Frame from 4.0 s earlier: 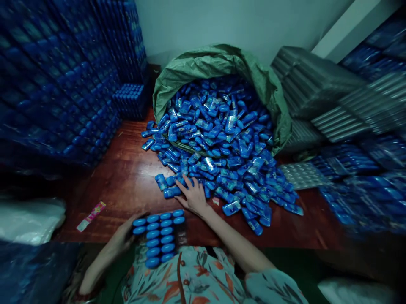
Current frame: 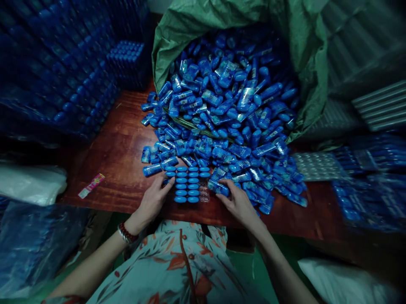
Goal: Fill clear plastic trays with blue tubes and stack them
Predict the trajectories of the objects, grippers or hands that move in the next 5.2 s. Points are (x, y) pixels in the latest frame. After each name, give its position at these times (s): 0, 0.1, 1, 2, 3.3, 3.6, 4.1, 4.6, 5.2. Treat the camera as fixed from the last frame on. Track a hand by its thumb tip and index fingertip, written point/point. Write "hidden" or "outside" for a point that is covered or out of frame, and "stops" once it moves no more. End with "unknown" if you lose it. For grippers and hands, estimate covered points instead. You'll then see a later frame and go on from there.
blue tube: (219, 187) (214, 185) (203, 182) stops
blue tube: hidden hidden hidden (155, 157) (166, 188) stops
blue tube: hidden hidden hidden (228, 187) (205, 188) stops
blue tube: (152, 170) (152, 170) (152, 170) (152, 170) (152, 170) (152, 170) (152, 169) (149, 193) (165, 194)
blue tube: hidden hidden hidden hidden hidden hidden (219, 169) (211, 194) (203, 196)
left hand: (167, 188)/(176, 178) (167, 187)/(176, 178) (150, 180)/(155, 171) (158, 156)/(158, 152) (164, 194)/(173, 188) (163, 192)/(173, 184) (152, 170)/(145, 164) (143, 198)/(143, 191) (158, 200)/(170, 194)
right hand: (216, 193)/(215, 184) (217, 188)/(211, 181) (222, 177)/(217, 170) (230, 189)/(227, 181) (209, 192)/(200, 191) (210, 187)/(205, 178) (215, 170)/(218, 166) (209, 198)/(210, 190) (209, 199)/(197, 193)

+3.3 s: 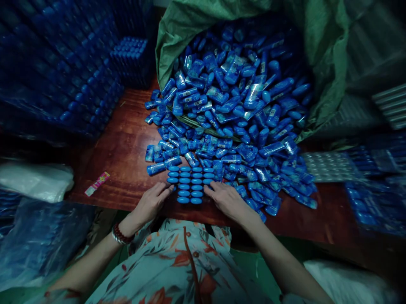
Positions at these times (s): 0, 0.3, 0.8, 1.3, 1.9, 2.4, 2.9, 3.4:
blue tube: (156, 169) (156, 169) (156, 167) (153, 192) (168, 192) stops
blue tube: hidden hidden (224, 168) (216, 194) (208, 196) stops
blue tube: hidden hidden hidden hidden hidden hidden (239, 186) (225, 204)
left hand: (168, 193)/(177, 187) (167, 191)/(177, 183) (155, 169)/(149, 163) (147, 197)/(147, 190) (162, 199)/(174, 193) (159, 187)/(167, 180) (160, 162)/(156, 147) (159, 158)/(160, 152)
right hand: (213, 192)/(204, 191) (215, 187)/(210, 178) (220, 169)/(223, 165) (213, 198)/(215, 190) (214, 199)/(201, 193) (218, 183)/(222, 180) (235, 186)/(241, 184) (228, 211)/(231, 204)

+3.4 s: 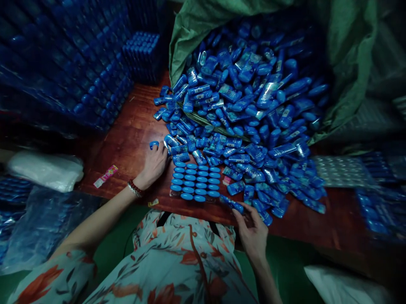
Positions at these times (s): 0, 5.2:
left hand: (166, 154)/(168, 148) (178, 162)/(168, 148)
right hand: (235, 211)/(238, 204) (211, 192)/(204, 187)

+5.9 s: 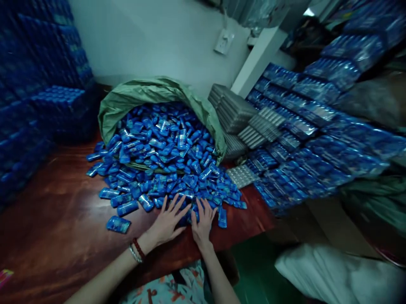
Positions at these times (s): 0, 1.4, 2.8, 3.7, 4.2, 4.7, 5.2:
stack of empty clear trays: (241, 176) (243, 173) (148, 213) (39, 241) (30, 251) (25, 262) outside
clear plastic tray: hidden hidden hidden hidden hidden (72, 177) (5, 232)
left hand: (183, 224)/(191, 206) (177, 228)/(194, 221) (135, 221)/(158, 220) (45, 241)/(73, 228) (37, 246)/(68, 229) (8, 281)/(46, 250) (12, 273)/(49, 251)
right hand: (194, 211)/(196, 199) (237, 180)/(237, 179) (160, 249)/(160, 250) (82, 237)/(85, 246) (85, 219)/(89, 228) (103, 190)/(102, 194) (52, 277)/(52, 279)

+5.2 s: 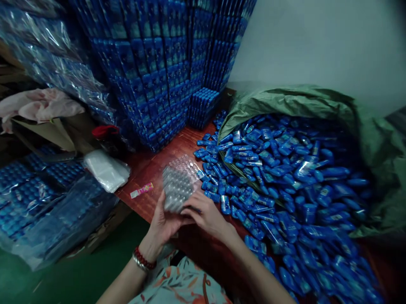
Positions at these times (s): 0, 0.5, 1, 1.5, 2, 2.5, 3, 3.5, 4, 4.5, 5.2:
stack of empty clear trays: (177, 189) (177, 198) (170, 196) (171, 196) (168, 197) (165, 208) (170, 202) (161, 204) (168, 205) (166, 200) (167, 198)
clear plastic tray: hidden hidden (200, 156) (187, 155) stops
clear plastic tray: hidden hidden hidden hidden (173, 181) (154, 169) stops
clear plastic tray: hidden hidden hidden hidden hidden hidden hidden (152, 193) (175, 149) (178, 148) (178, 148)
left hand: (168, 191)/(181, 192) (171, 200)/(181, 197) (159, 196)/(168, 190) (165, 195)/(173, 193) (155, 196)/(166, 191) (151, 207)/(160, 204) (164, 201)/(174, 199) (146, 202)/(156, 191) (153, 205)/(162, 200) (162, 197)/(170, 194) (162, 199)/(165, 190)
right hand: (183, 211)/(182, 212) (183, 211)/(183, 217) (194, 168)/(192, 168) (173, 205)/(173, 207) (187, 176)/(180, 176) (162, 180)/(161, 182) (173, 215)/(177, 218) (168, 192)/(168, 198) (173, 157)/(172, 158) (169, 213)/(171, 213) (208, 173)/(204, 178)

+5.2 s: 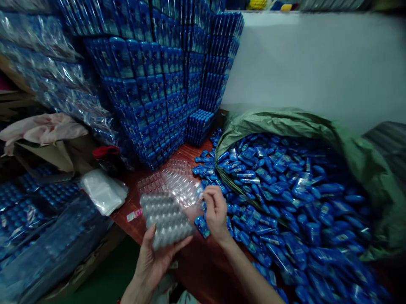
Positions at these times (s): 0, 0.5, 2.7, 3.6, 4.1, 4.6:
stack of empty clear trays: (165, 220) (169, 221) outside stops
clear plastic tray: (184, 188) (205, 176) (206, 171) stops
clear plastic tray: hidden hidden outside (222, 263) stops
blue tube: (202, 227) (202, 227) (202, 227) (203, 225) (203, 221) (193, 225)
left hand: (160, 223)/(164, 212) (162, 222)/(169, 212) (355, 300)/(339, 285) (204, 228)/(200, 210) (202, 219)/(199, 214) (198, 230)/(197, 218)
right hand: (207, 194)/(202, 199) (199, 196)/(197, 193) outside (242, 253)/(234, 241) (229, 233)/(227, 222) (226, 235)/(225, 225)

